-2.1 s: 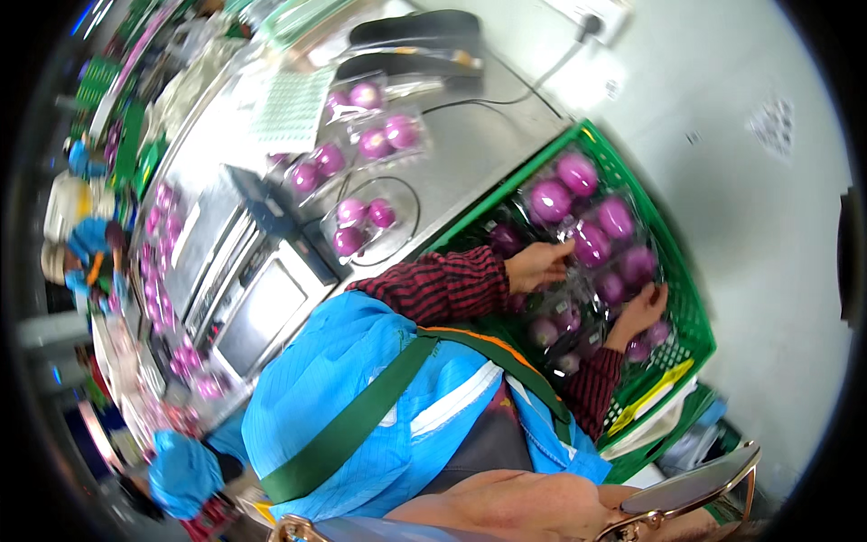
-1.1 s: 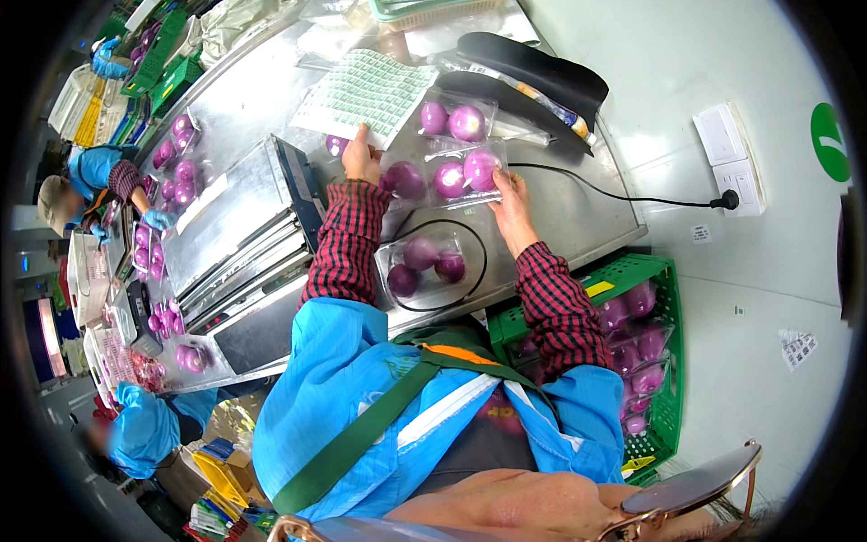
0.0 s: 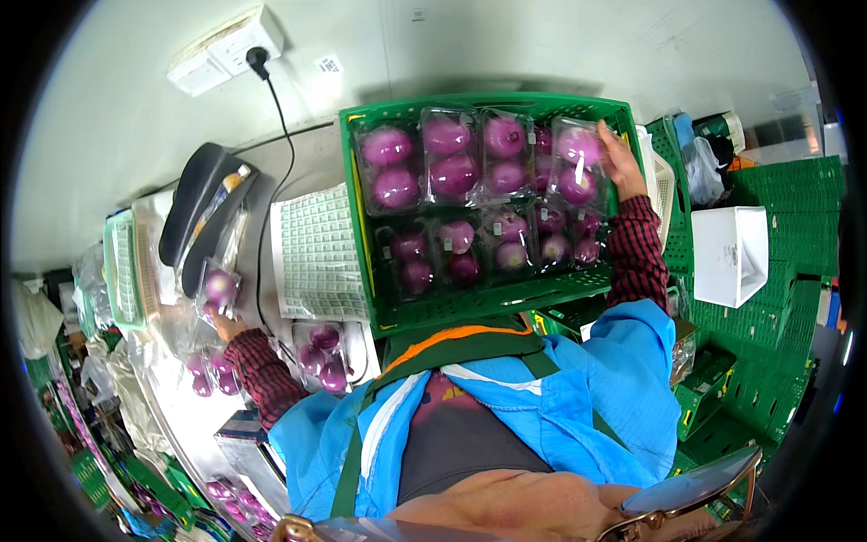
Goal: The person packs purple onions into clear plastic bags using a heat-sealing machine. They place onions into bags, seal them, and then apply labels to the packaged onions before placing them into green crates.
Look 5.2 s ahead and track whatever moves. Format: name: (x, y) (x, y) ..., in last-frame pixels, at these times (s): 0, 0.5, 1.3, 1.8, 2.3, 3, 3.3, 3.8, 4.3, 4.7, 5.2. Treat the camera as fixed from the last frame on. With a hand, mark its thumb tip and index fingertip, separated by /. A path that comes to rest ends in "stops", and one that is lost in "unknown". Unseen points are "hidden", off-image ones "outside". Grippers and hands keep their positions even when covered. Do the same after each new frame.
wrapped pack of two purple onions: (578, 164) (551, 152) (558, 150) (558, 150) (542, 148) hidden hidden hidden hidden hidden hidden
wrapped pack of two purple onions: (218, 293) (215, 295) (185, 318) (542, 172) (585, 142) hidden hidden hidden hidden hidden hidden
clear tray of two large purple onions: outside outside outside outside outside outside outside outside (400, 532) outside (275, 490)
left hand: (233, 308)/(213, 307) (214, 305)/(206, 312) (167, 354)/(173, 331) (457, 182)/(487, 174) (526, 168)/(538, 174) (454, 224)/(464, 215) (356, 382)/(361, 367) outside outside outside (302, 526)/(282, 523)
right hand: (601, 123)/(588, 125) (567, 131)/(571, 122) (481, 202)/(472, 193) (568, 195)/(537, 184) (597, 161)/(577, 158) (492, 161)/(479, 162) (355, 351)/(350, 349) outside (393, 530)/(386, 521) outside (247, 484)/(241, 480)

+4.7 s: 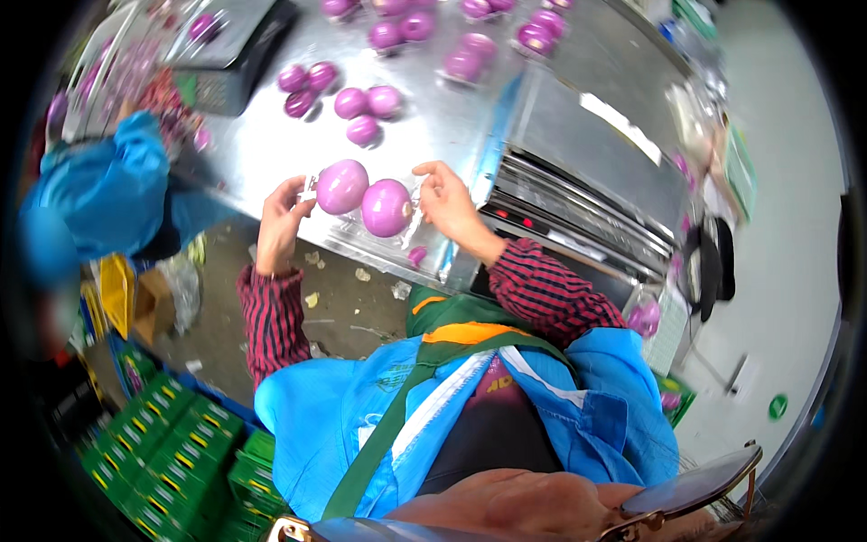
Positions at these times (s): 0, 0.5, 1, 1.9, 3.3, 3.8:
clear tray of two large purple onions: (364, 198) (609, 158) (597, 159) (597, 159) (519, 315) (500, 353)
clear plastic wrapping film: hidden (587, 209) (585, 221) (609, 150) (582, 219) (582, 219)
left hand: (312, 204)/(312, 180) (581, 160)/(595, 129) (521, 188)/(503, 172) (612, 96)/(597, 93) (458, 293)/(460, 315) (533, 332)/(531, 331)
right hand: (424, 189)/(416, 174) (652, 159)/(649, 146) (639, 244)/(643, 253) (664, 138)/(656, 128) (603, 328)/(591, 335) (539, 337)/(526, 335)

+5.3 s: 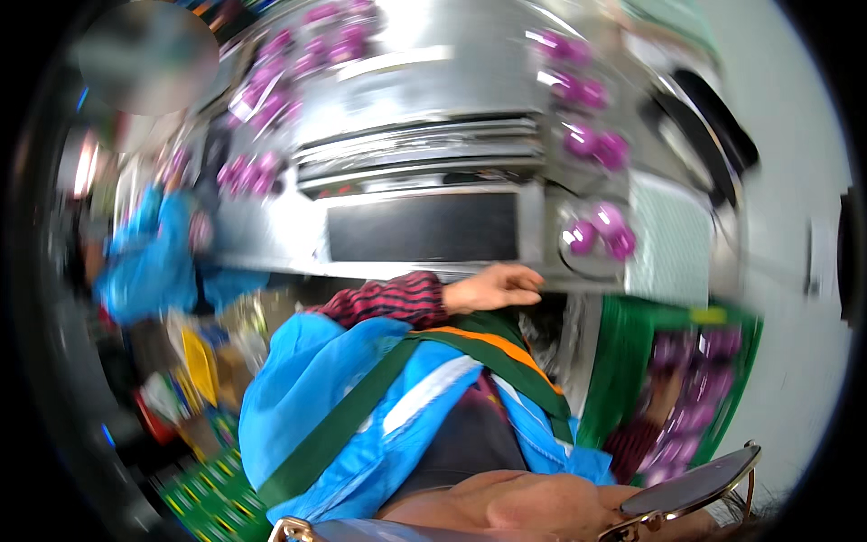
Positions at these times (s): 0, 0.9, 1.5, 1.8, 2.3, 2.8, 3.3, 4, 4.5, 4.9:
clear tray of two purple onions: (304, 100) (304, 100) (335, 111) (297, 100) (379, 99) (394, 96) (390, 97) (390, 97) (394, 104) (383, 216)
clear plastic wrapping film: (418, 157) (418, 157) (418, 157) (418, 157) (418, 157) (418, 157) (411, 161) (379, 129) (423, 144) (406, 197)
left hand: (534, 299)/(542, 283) (300, 160)/(305, 155) (324, 132)/(311, 128) (286, 125)/(273, 119) (358, 121)/(348, 76) (386, 127)/(376, 78) (328, 158)/(319, 154) (270, 141)/(286, 146) (363, 86)/(383, 86) (350, 186)/(372, 204)
right hand: (675, 368)/(668, 361) (297, 95)/(298, 91) (352, 77)/(355, 74) (316, 64)/(321, 63) (441, 84)/(450, 65) (406, 107)/(421, 72) (483, 144)/(500, 147) (471, 76)/(452, 62) (449, 77)/(447, 81) (436, 187)/(434, 209)

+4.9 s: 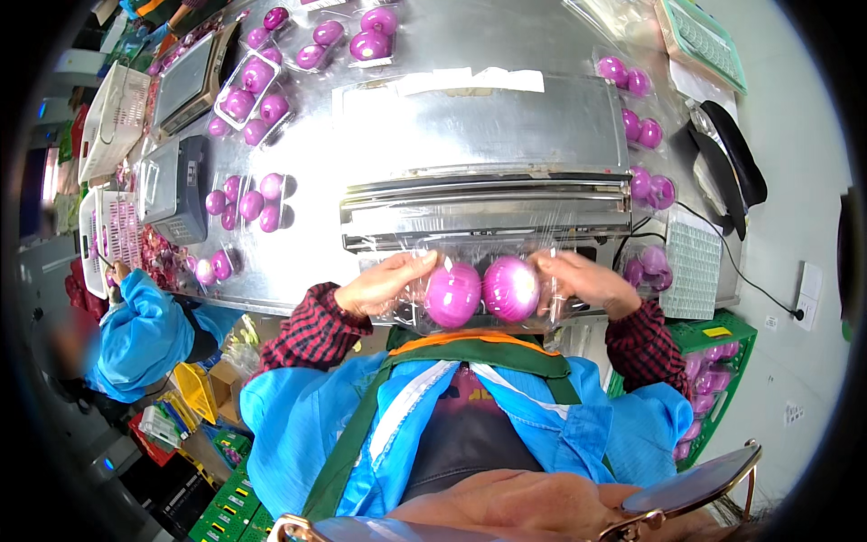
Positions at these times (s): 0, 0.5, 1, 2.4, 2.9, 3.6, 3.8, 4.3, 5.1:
clear tray of two purple onions: (481, 291) (466, 311) (459, 323) (562, 365) (681, 411) (665, 379) (663, 388) hidden hidden
clear plastic wrapping film: (481, 251) (484, 200) stops
left hand: (432, 252)/(452, 267) (395, 303)/(407, 317) (403, 322)/(405, 324) (550, 337)/(552, 312) (628, 373)/(641, 354) (669, 340)/(701, 354) (684, 342)/(702, 353) (682, 381)/(702, 370) (323, 207)/(320, 195)
right hand: (540, 260)/(523, 271) (542, 304)/(533, 319) (516, 323)/(513, 328) (578, 342)/(573, 315) (688, 430)/(687, 419) (676, 394)/(670, 381) (674, 403)/(668, 390) (666, 396)/(664, 393) (493, 144)/(483, 136)

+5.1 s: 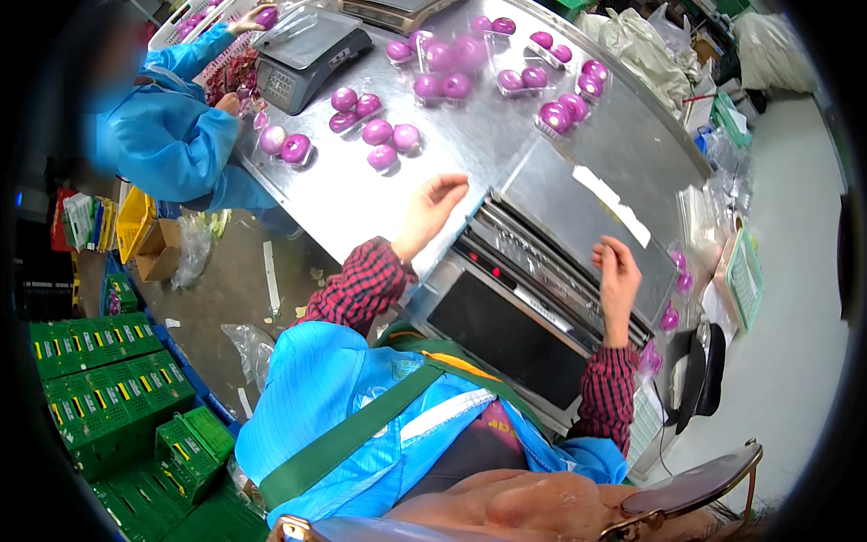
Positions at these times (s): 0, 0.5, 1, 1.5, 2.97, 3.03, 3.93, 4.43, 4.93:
clear tray of two purple onions: (454, 54) (455, 54) (505, 69) (616, 241) (636, 256) (634, 263) (530, 359) (472, 376) (525, 423)
left hand: (464, 191)/(465, 180) (429, 75)/(423, 67) (471, 94)/(477, 76) (550, 234)/(555, 212) (584, 214)/(581, 220) (574, 221)/(569, 232) (430, 290)/(432, 303) (448, 363)/(445, 366) (493, 362)/(515, 371)
right hand: (609, 249)/(604, 240) (504, 74)/(511, 63) (552, 113)/(557, 95) (618, 292)/(629, 278) (630, 266)/(611, 267) (625, 277)/(602, 282) (574, 379)/(570, 370) (459, 388)/(457, 383) (504, 386)/(493, 382)

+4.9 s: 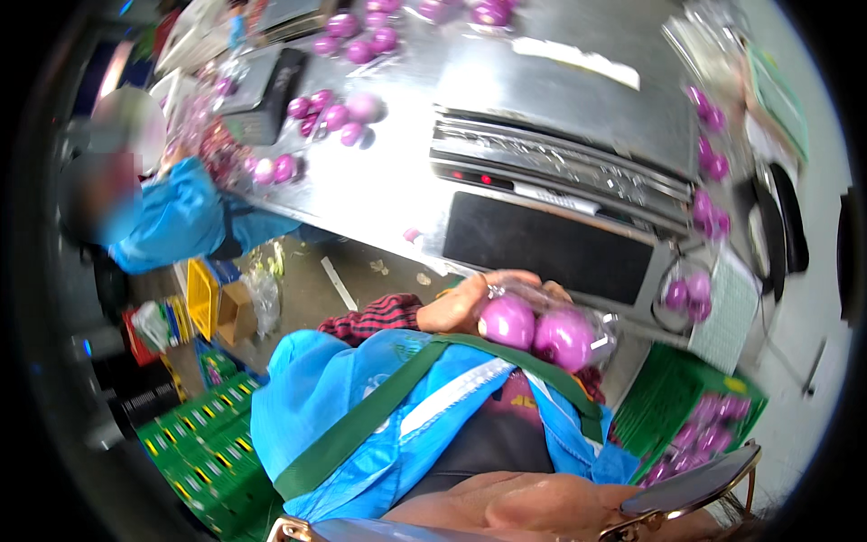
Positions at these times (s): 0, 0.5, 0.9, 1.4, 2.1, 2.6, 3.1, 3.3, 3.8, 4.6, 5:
clear tray of two purple onions: (536, 331) (564, 286) (686, 367) (645, 467) hidden hidden hidden hidden hidden hidden hidden
clear tray with one pale and one dark onion: (274, 169) (274, 169) (274, 169) (274, 169) (274, 169) (274, 169) (273, 181) (301, 190) (363, 204) (549, 87) (575, 96)
left hand: (481, 270)/(530, 274) (524, 271)/(538, 267) (598, 350)/(611, 318) (620, 357)/(621, 348) (608, 331)/(608, 317) (386, 190)/(391, 183) (298, 186)/(295, 196) (337, 201)/(341, 202) (342, 217)/(337, 203) (495, 92)/(498, 50) (555, 120)/(548, 61)
right hand: (552, 298)/(540, 297) (597, 313)/(587, 286) (708, 407)/(711, 371) (665, 486)/(659, 472) (698, 443)/(700, 443) (601, 183)/(593, 175) (386, 219)/(380, 217) (380, 205)/(378, 194) (417, 192)/(415, 185) (611, 108)/(614, 93) (585, 121)/(608, 90)

